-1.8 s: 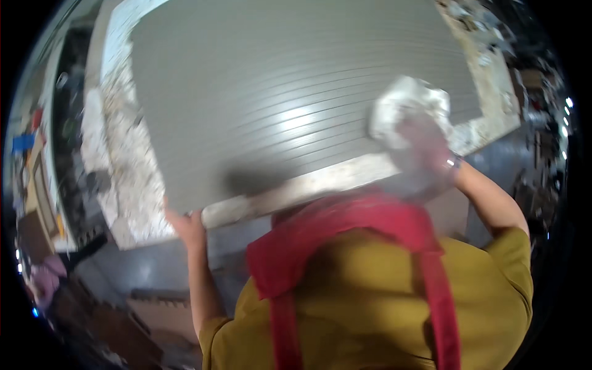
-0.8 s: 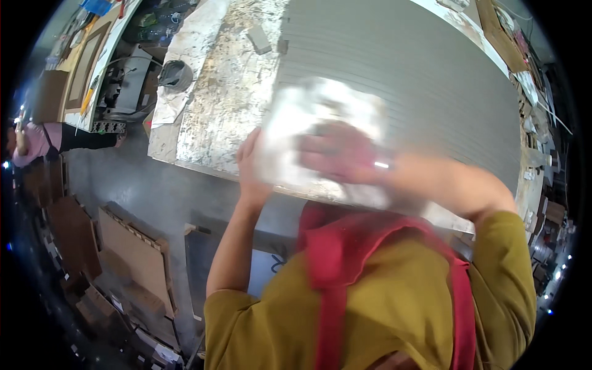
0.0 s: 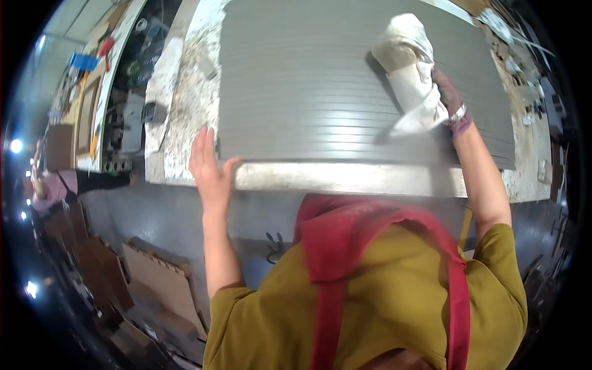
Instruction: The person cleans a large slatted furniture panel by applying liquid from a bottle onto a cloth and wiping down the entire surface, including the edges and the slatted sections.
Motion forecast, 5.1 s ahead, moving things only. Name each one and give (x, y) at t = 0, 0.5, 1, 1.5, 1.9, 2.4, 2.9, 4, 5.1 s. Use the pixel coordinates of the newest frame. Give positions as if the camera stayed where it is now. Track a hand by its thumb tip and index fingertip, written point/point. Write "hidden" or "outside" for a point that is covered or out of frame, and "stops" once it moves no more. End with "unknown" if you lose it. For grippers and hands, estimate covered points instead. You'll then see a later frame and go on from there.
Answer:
stained white cloth: (410, 76) (470, 108) (483, 114) (493, 119) (513, 134) (508, 157) (532, 158) (503, 126) (504, 143)
clear plastic bottle with white cap: (527, 95) (527, 95) (527, 95) (527, 95) (527, 95) (531, 100) (533, 122) (474, 72) (534, 90)
left hand: (231, 155)/(211, 132) (461, 104)/(459, 98) (469, 38)/(460, 37) (498, 89)/(489, 84) (522, 97)/(517, 97) (530, 119)/(525, 83) (521, 126)/(537, 128) (473, 95)/(488, 85) (524, 92)/(530, 78)
right hand: (428, 63)/(403, 63) (484, 101)/(463, 88) (504, 128)/(497, 122) (506, 120)/(499, 108) (517, 146)/(510, 133) (520, 172)/(517, 163) (538, 171)/(533, 157) (518, 129)/(508, 112) (520, 161)/(514, 148)

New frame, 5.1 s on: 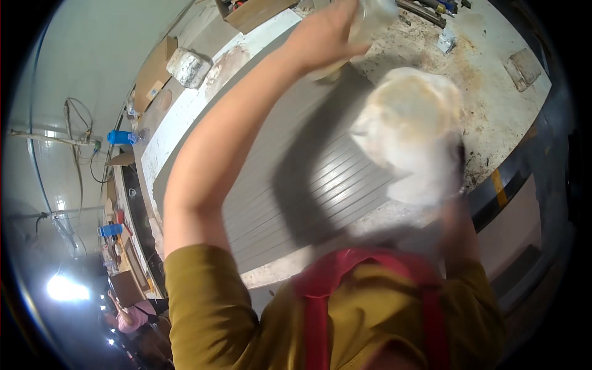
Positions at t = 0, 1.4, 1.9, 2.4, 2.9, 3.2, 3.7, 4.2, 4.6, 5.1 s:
stained white cloth: (412, 129) (222, 265) (228, 226) (242, 184) (197, 237) (184, 246) (189, 238) (189, 237) (209, 189) (190, 205)
clear plastic bottle with white cap: (353, 39) hidden (382, 36) stops
left hand: (365, 48)/(360, 11) (221, 279)/(198, 273) (223, 280)/(201, 266) (171, 268)/(178, 253) (168, 266)/(185, 245) (175, 266)/(188, 246) (174, 263)/(185, 245) (166, 249)/(173, 230) (158, 242)/(168, 222) (156, 236)/(167, 217)
right hand: (453, 129)/(436, 116) (240, 277)/(218, 275) (245, 244)/(228, 230) (254, 200)/(244, 183) (217, 252)/(195, 248) (199, 259)/(186, 258) (204, 250)/(190, 251) (202, 254)/(189, 252) (217, 200)/(209, 192) (201, 215)/(189, 211)

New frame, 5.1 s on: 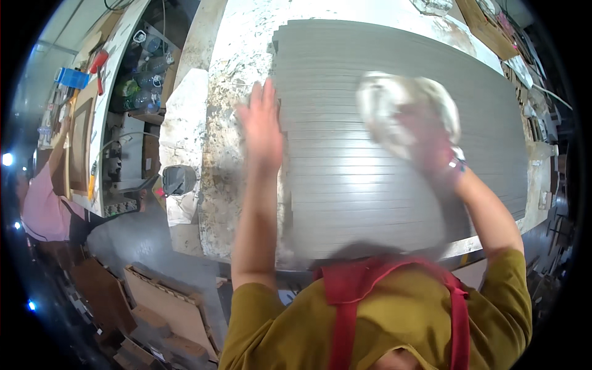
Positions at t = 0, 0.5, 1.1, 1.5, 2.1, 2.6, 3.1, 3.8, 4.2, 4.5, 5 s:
stained white cloth: (407, 113) (374, 107) (422, 101) (308, 83) (304, 71) (440, 65) (475, 80) (418, 42) (402, 34) (330, 31) (458, 62)
left hand: (233, 98)/(264, 81) (234, 90)/(263, 72) (239, 75)/(267, 59) (224, 80)/(258, 62) (221, 43)/(251, 37) (261, 17)/(286, 19) (264, 23)/(290, 23) (266, 22)/(291, 26) (263, 24)/(289, 27) (246, 31)/(263, 31) (268, 28)/(281, 31)
right hand: (404, 136)/(395, 116) (379, 138)/(360, 118) (415, 127)/(414, 108) (298, 113)/(282, 103) (286, 88)/(274, 75) (417, 65)/(413, 54) (460, 68)/(458, 61) (392, 46)/(392, 33) (375, 36)/(371, 27) (292, 32)/(289, 25) (431, 54)/(433, 50)

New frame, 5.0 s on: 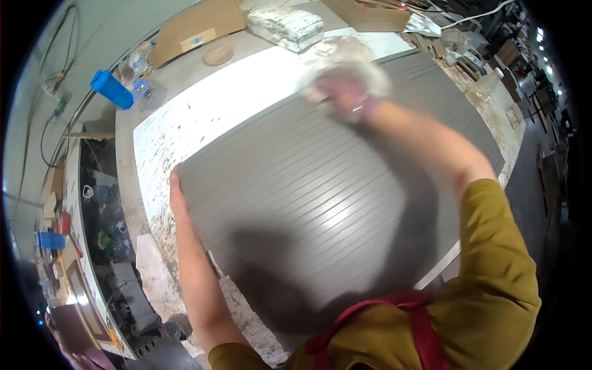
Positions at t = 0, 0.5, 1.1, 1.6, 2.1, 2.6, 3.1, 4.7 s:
stained white cloth: (347, 87) (364, 77) (288, 120) (320, 103) (280, 121) (305, 135) (272, 175) (378, 189)
left hand: (170, 174)/(183, 165) (173, 170)/(183, 163) (162, 180)/(186, 159) (165, 176)/(186, 157) (164, 179)/(184, 161) (172, 202)/(190, 184) (173, 225)/(193, 199) (227, 282)/(232, 255)
right hand: (316, 100)/(317, 94) (350, 91)/(343, 81) (282, 143)/(268, 135) (308, 124)/(299, 112) (258, 134)/(250, 130) (303, 158)/(287, 150) (274, 198)/(253, 193) (366, 221)/(350, 209)

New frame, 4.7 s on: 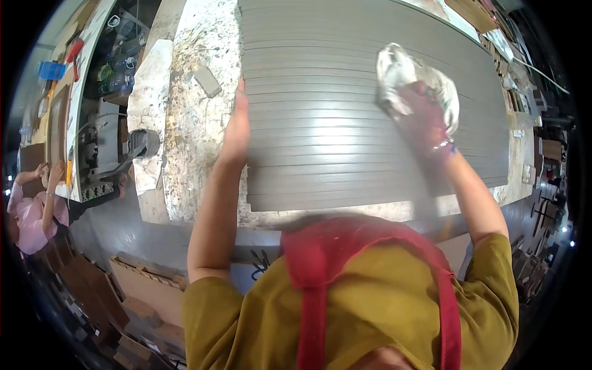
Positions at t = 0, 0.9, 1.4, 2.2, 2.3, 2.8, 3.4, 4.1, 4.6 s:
stained white cloth: (416, 91) (417, 143) (353, 150) (446, 157) (400, 150) (370, 147) (338, 146) (369, 91) (453, 55)
left hand: (237, 89)/(250, 79) (302, 212)/(297, 157) (299, 199)/(302, 151) (295, 202)/(299, 152) (294, 201)/(298, 152) (293, 199)/(295, 152) (267, 199)/(270, 157) (257, 200)/(249, 157) outside
right hand: (392, 113)/(384, 92) (404, 171)/(404, 162) (334, 200)/(327, 189) (422, 178)/(424, 168) (370, 194)/(367, 175) (350, 189)/(344, 181) (326, 190)/(307, 187) (368, 121)/(355, 113) (429, 59)/(425, 46)

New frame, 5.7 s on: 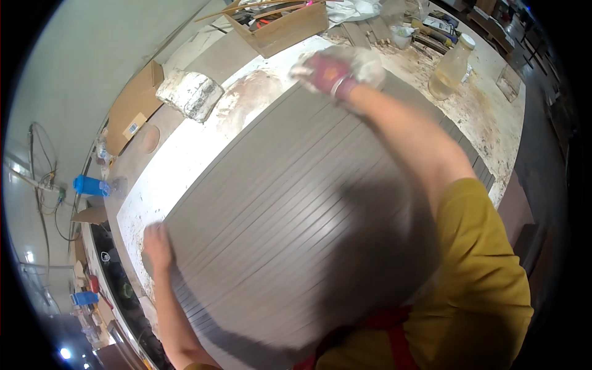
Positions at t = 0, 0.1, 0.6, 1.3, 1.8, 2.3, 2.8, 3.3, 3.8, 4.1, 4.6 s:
stained white cloth: (347, 72) (284, 111) (344, 73) (337, 71) (305, 96) (322, 73) (372, 51) (340, 84) (360, 77) (327, 91) (344, 134)
left hand: (165, 223)/(162, 218) (188, 197)/(184, 190) (204, 182)/(199, 183) (206, 185)/(199, 184) (205, 177)/(206, 178) (197, 184)/(198, 184) (198, 180)/(199, 183) (198, 181)/(199, 184) (210, 171)/(209, 171) (205, 174)/(204, 177) (193, 183)/(184, 175)
right hand: (292, 92)/(292, 79) (259, 138)/(256, 122) (312, 85)/(310, 79) (323, 77)/(319, 66) (292, 88)/(286, 79) (297, 77)/(298, 73) (359, 64)/(354, 57) (307, 123)/(297, 99) (328, 87)/(328, 80) (308, 102)/(296, 82) (351, 127)/(334, 99)

